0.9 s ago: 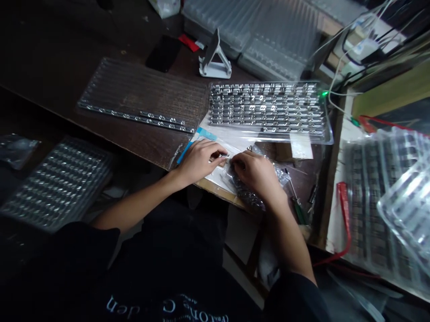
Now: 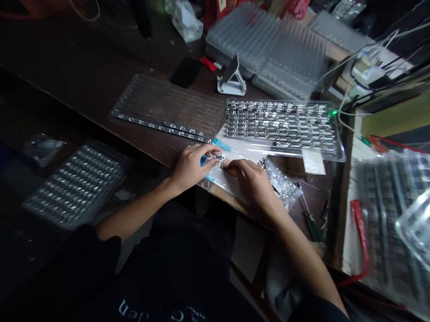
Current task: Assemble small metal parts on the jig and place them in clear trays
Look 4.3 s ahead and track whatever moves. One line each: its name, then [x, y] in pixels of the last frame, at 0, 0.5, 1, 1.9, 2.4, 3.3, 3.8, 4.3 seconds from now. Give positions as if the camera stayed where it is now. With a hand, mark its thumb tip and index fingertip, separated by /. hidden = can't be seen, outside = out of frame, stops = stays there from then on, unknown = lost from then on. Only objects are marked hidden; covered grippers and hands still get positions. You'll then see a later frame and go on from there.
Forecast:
small silver metal clasp: [218, 157] [211, 129] [204, 132] hidden hidden hidden hidden hidden
small silver metal clasp: hidden hidden hidden [284, 141] [232, 164] [230, 162] [225, 163] [225, 162]
left hand: [218, 159]/[220, 152] [211, 129]/[213, 128] [204, 127]/[203, 130] [283, 143]/[285, 144] [231, 163]/[230, 161] [230, 163]/[231, 162] [225, 162]/[226, 161] [225, 165]/[226, 162]
right hand: [234, 170]/[227, 167] [243, 168]/[235, 161] [250, 175]/[247, 173] [254, 172]/[251, 173] [254, 172]/[251, 172] [252, 163]/[246, 164] [239, 167]/[238, 166] [238, 167]/[234, 167]

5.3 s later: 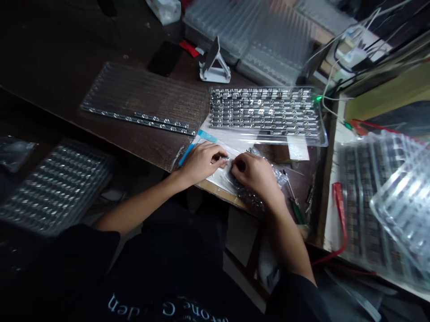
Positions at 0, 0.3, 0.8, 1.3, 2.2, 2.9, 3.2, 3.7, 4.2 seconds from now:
small silver metal clasp: [224, 160] [224, 159] [213, 151] [192, 118] hidden hidden hidden hidden hidden
small silver metal clasp: hidden hidden hidden hidden hidden [235, 138] [218, 155] [218, 157] [206, 151]
left hand: [226, 161]/[226, 158] [225, 160]/[224, 158] [214, 155]/[215, 150] [191, 120]/[193, 117] [246, 123]/[245, 124] [235, 139]/[240, 137] [218, 154]/[219, 153] [218, 158]/[220, 158] [206, 152]/[208, 150]
right hand: [235, 165]/[233, 166] [240, 160]/[233, 158] [231, 155]/[224, 154] [219, 163]/[213, 160] [241, 163]/[238, 163] [246, 155]/[236, 152] [238, 157]/[231, 156] [230, 153]/[223, 152] [217, 160]/[211, 158]

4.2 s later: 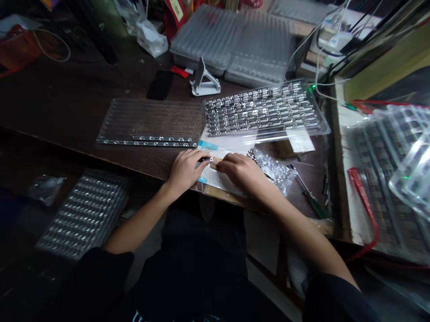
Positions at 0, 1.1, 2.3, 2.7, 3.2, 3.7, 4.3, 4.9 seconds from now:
small silver metal clasp: [209, 160] [229, 164] [189, 138] [190, 138] hidden hidden hidden hidden
small silver metal clasp: hidden hidden hidden hidden hidden hidden [215, 156] [221, 165]
left hand: [209, 162]/[211, 159] [227, 162]/[229, 162] [190, 136]/[189, 138] [190, 135]/[189, 137] [242, 128]/[245, 128] [288, 124]/[288, 124] [217, 154]/[217, 155] [221, 164]/[220, 164]
right hand: [220, 167]/[215, 166] [247, 159]/[240, 157] [226, 166]/[217, 163] [244, 164]/[239, 164] [245, 165]/[239, 167] [248, 159]/[236, 157] [236, 160]/[235, 162] [238, 158]/[230, 156]

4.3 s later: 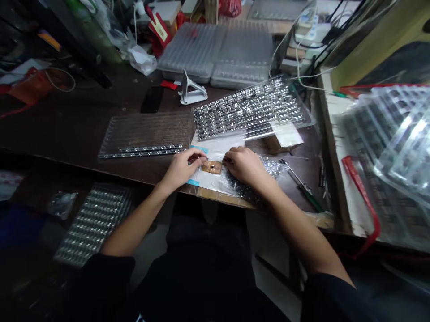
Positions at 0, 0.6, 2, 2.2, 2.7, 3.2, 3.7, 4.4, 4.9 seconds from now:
small silver metal clasp: [204, 159] [210, 167] [205, 158] [217, 163] [217, 165] [217, 165] [196, 162] [176, 139] [178, 144]
left hand: [205, 157]/[205, 157] [211, 166]/[210, 166] [204, 160]/[205, 157] [217, 163]/[216, 161] [219, 165]/[216, 165] [219, 168]/[217, 167] [199, 164]/[196, 156] [177, 142]/[180, 140] [178, 143]/[179, 145]
right hand: [226, 160]/[226, 163] [226, 158]/[219, 157] [236, 160]/[236, 160] [237, 160]/[235, 162] [238, 152]/[231, 152] [233, 156]/[226, 156] [212, 167]/[208, 168] [214, 168]/[206, 165] [230, 164]/[224, 165]

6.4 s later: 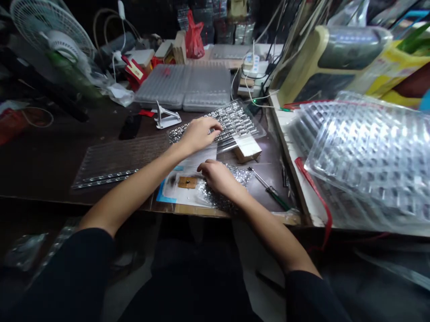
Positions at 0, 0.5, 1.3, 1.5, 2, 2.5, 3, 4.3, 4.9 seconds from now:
small silver metal clasp: hidden hidden [181, 180] [184, 182] [185, 183] [177, 182] [185, 176] [164, 180] [155, 164]
left hand: [217, 132]/[222, 132] [237, 134]/[241, 131] [180, 179]/[181, 175] [185, 181]/[185, 180] [186, 183]/[187, 181] [176, 185]/[179, 180] [186, 178]/[187, 175] [164, 182]/[165, 177] [154, 163]/[156, 165]
right hand: [205, 172]/[197, 172] [204, 170]/[197, 171] [201, 169]/[195, 170] [200, 169]/[196, 170] [194, 178]/[191, 178] [186, 182]/[182, 185] [198, 178]/[200, 175] [188, 185]/[178, 186] [196, 174]/[194, 173]

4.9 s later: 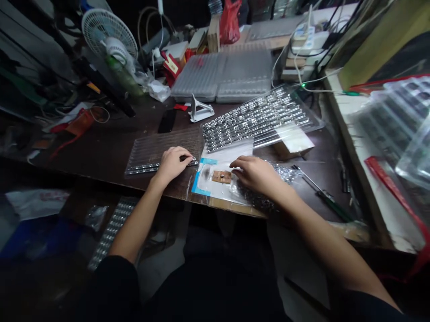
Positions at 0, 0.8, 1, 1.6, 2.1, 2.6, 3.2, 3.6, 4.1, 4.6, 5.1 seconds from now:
small silver metal clasp: hidden hidden [303, 117] [219, 175] [220, 178] [210, 175] [227, 176] [227, 175] [204, 174] [191, 154] [197, 158]
left hand: [191, 157]/[192, 159] [304, 122]/[302, 120] [305, 122]/[306, 119] [218, 175]/[218, 174] [220, 178]/[221, 177] [211, 177]/[212, 174] [228, 177]/[228, 175] [228, 177]/[228, 176] [205, 175]/[206, 171] [190, 155]/[193, 153] [196, 157]/[198, 156]
right hand: [234, 171]/[231, 170] [242, 173]/[234, 173] [242, 173]/[233, 173] [237, 174]/[229, 175] [232, 174]/[227, 174] [222, 181]/[218, 180] [240, 177]/[236, 177] [240, 167]/[232, 169] [222, 175]/[215, 177] [223, 182]/[213, 182] [220, 181]/[214, 182]

